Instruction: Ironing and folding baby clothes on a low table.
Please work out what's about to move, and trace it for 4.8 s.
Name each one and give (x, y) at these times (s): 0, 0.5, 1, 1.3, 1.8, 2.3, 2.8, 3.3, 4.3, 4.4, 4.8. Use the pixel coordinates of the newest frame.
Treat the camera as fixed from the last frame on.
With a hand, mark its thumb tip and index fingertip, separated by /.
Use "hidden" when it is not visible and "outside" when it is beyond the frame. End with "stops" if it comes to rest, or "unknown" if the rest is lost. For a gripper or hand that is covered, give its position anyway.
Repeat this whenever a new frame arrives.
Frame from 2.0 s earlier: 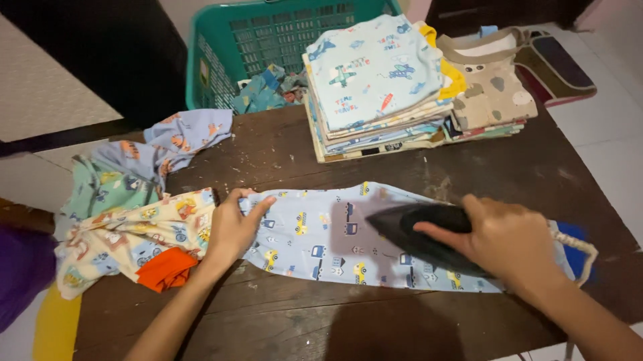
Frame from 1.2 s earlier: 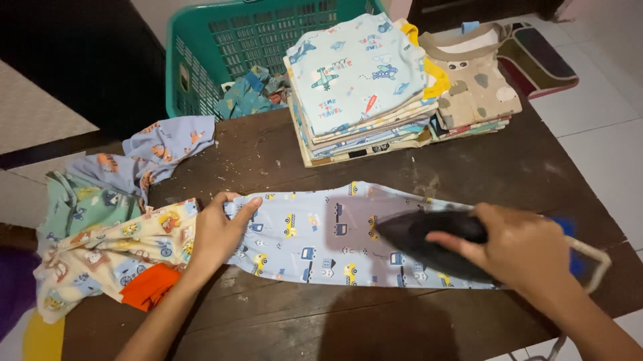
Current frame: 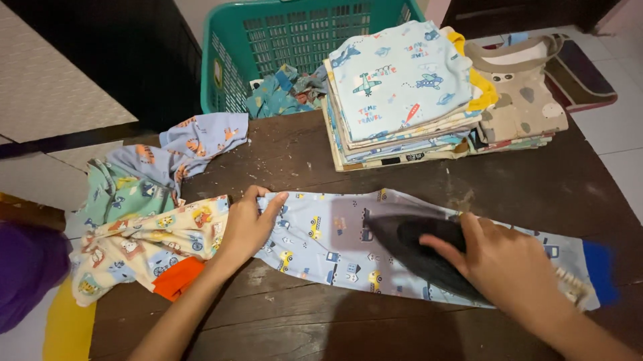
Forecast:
black clothes iron: (440, 254) (364, 250) (383, 257) (381, 264) (360, 253) (395, 237) (381, 236) (380, 254) (412, 266) (395, 265) (338, 257)
light blue truck-print baby pants: (387, 251) (393, 245) (386, 239) (388, 239) (393, 241) (390, 256) (390, 252) (390, 242) (392, 239) (392, 236) (397, 234)
left hand: (283, 196)/(268, 198) (281, 196)/(265, 198) (279, 198)/(262, 198) (288, 209)/(256, 192) (278, 205)/(255, 188) (278, 200)/(258, 198) (276, 199)/(255, 202) (271, 195)/(259, 197) (280, 206)/(263, 197) (272, 201)/(260, 197) (280, 203)/(262, 193)
right hand: (432, 240)/(477, 234) (342, 256)/(379, 229) (374, 257)/(415, 240) (376, 278)/(407, 251) (338, 257)/(380, 237) (381, 220)/(422, 220) (357, 222)/(399, 215) (371, 260)/(408, 239) (403, 273)/(436, 243) (390, 274)/(417, 249) (314, 263)/(347, 229)

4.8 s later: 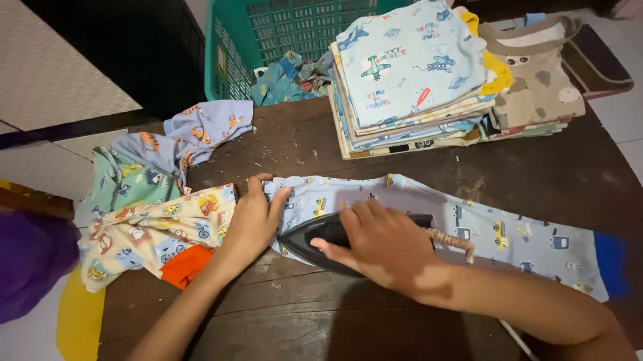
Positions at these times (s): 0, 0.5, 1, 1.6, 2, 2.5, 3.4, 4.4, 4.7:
black clothes iron: (344, 242) (449, 261) (495, 247) (460, 239) (545, 256) (531, 273) (469, 244) (562, 182) (589, 183)
light blue truck-print baby pants: (404, 221) (401, 228) (399, 235) (400, 232) (403, 233) (404, 233) (401, 236) (412, 237) (410, 236)
left hand: (285, 189)/(267, 179) (288, 195)/(267, 192) (287, 193)/(266, 185) (286, 194)/(263, 184) (285, 194)/(261, 190) (280, 189)/(261, 184) stops
right hand: (319, 247)/(352, 214) (432, 276)/(466, 250) (456, 226)/(499, 228) (413, 235)/(441, 202) (498, 244)/(549, 237) (486, 278)/(527, 258) (424, 247)/(465, 232) (545, 163)/(582, 142) (554, 167)/(595, 150)

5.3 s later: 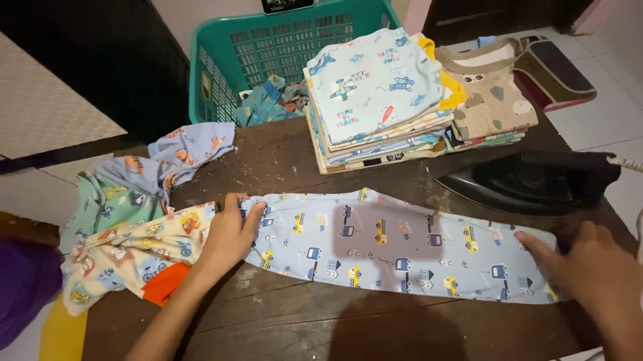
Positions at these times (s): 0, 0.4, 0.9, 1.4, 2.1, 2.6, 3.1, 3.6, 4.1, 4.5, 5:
light blue truck-print baby pants: (387, 245) (390, 247) (404, 244) (370, 255) (366, 245) (361, 245) (361, 237) (353, 234) (354, 239) (371, 231) (347, 228)
left hand: (262, 206)/(245, 200) (264, 209)/(248, 203) (289, 226)/(274, 214) (283, 222)/(266, 204) (301, 237)/(287, 213) (289, 232)/(276, 211) (289, 232)/(274, 211) (287, 233)/(264, 204) (276, 238)/(244, 216) (295, 238)/(279, 217) (309, 245)/(320, 243)
right hand: (521, 236)/(584, 241) (541, 247)/(570, 244) (484, 218)/(492, 179) (304, 236)/(305, 202) (361, 205)/(356, 198) (381, 229)/(414, 213) (398, 197)/(421, 181) (372, 260)/(369, 204) (418, 217)/(436, 213) (417, 209)/(429, 210) (306, 234)/(318, 212)

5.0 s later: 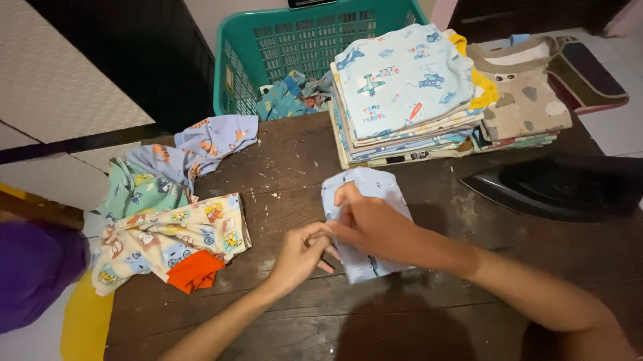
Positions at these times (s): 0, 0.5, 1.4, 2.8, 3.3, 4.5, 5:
light blue truck-print baby pants: (369, 223) (363, 223) (395, 202) outside (611, 40) outside outside
cream patterned baby pants with orange cuffs: (173, 239) (173, 239) (173, 239) (173, 239) (173, 239) (275, 184) (292, 188)
left hand: (329, 238)/(339, 237) (335, 235)/(332, 234) (344, 230)/(322, 215) (563, 72)/(577, 44) (539, 67)/(516, 44) (375, 199)/(372, 169) (378, 201)/(368, 169)
right hand: (329, 226)/(342, 205) (348, 283)/(332, 220) (404, 196)/(419, 198) (573, 60)/(584, 18) (554, 63)/(542, 35) (390, 201)/(374, 166) (381, 198)/(372, 182)

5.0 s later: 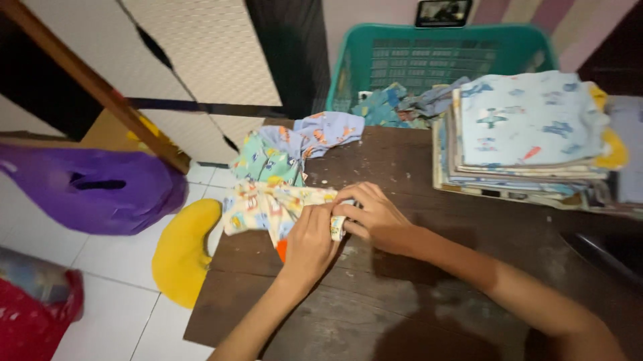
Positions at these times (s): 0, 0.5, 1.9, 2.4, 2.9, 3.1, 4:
cream patterned baby pants with orange cuffs: (281, 211) (351, 250) (383, 267) (372, 256) (355, 239) (357, 245) (353, 254)
left hand: (341, 231)/(331, 204) (368, 218)/(350, 218) (374, 246)/(369, 245) (324, 206)/(335, 203) (275, 199)/(286, 201) (270, 207)/(280, 210) (251, 212)/(250, 195)
right hand: (344, 229)/(336, 215) (379, 229)/(392, 194) (386, 249)/(374, 221) (386, 270)/(387, 254) (417, 233)/(404, 210) (446, 236)/(436, 209) (408, 203)/(407, 167)

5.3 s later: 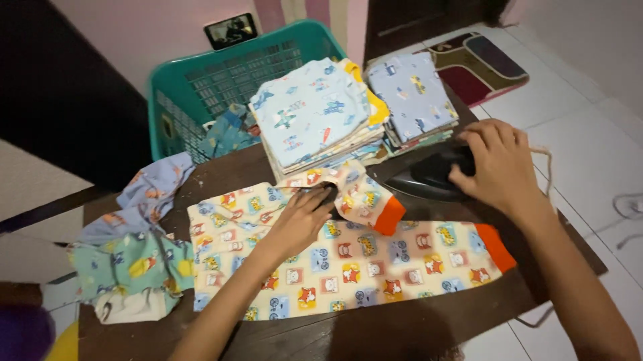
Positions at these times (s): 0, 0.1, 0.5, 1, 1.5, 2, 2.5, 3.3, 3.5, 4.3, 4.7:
black clothes iron: (444, 173) (446, 175) (458, 171) (409, 248) (409, 238) (392, 246) (381, 240) (410, 253) (400, 245) (349, 237) (340, 230)
cream patterned baby pants with orange cuffs: (327, 256) (328, 258) (321, 256) (316, 254) (309, 249) (309, 252) (306, 255) (308, 250) (304, 250) stops
left hand: (327, 218)/(332, 201) (319, 219)/(335, 206) (355, 196)/(371, 170) (330, 210)/(337, 204) (298, 208)/(295, 202) (309, 267)/(299, 227) (290, 272)/(296, 248) (295, 211)/(294, 205) (300, 241)/(302, 229) (294, 270)/(282, 210) (289, 278)/(274, 204)
right hand: (454, 169)/(461, 139) (454, 166)/(461, 146) (484, 157)/(491, 144) (427, 258)/(413, 234) (431, 231)/(433, 215) (411, 244)/(403, 226) (401, 240)/(398, 214) (440, 268)/(417, 245) (422, 249)/(422, 230) (364, 237)/(369, 218) (360, 225)/(364, 206)

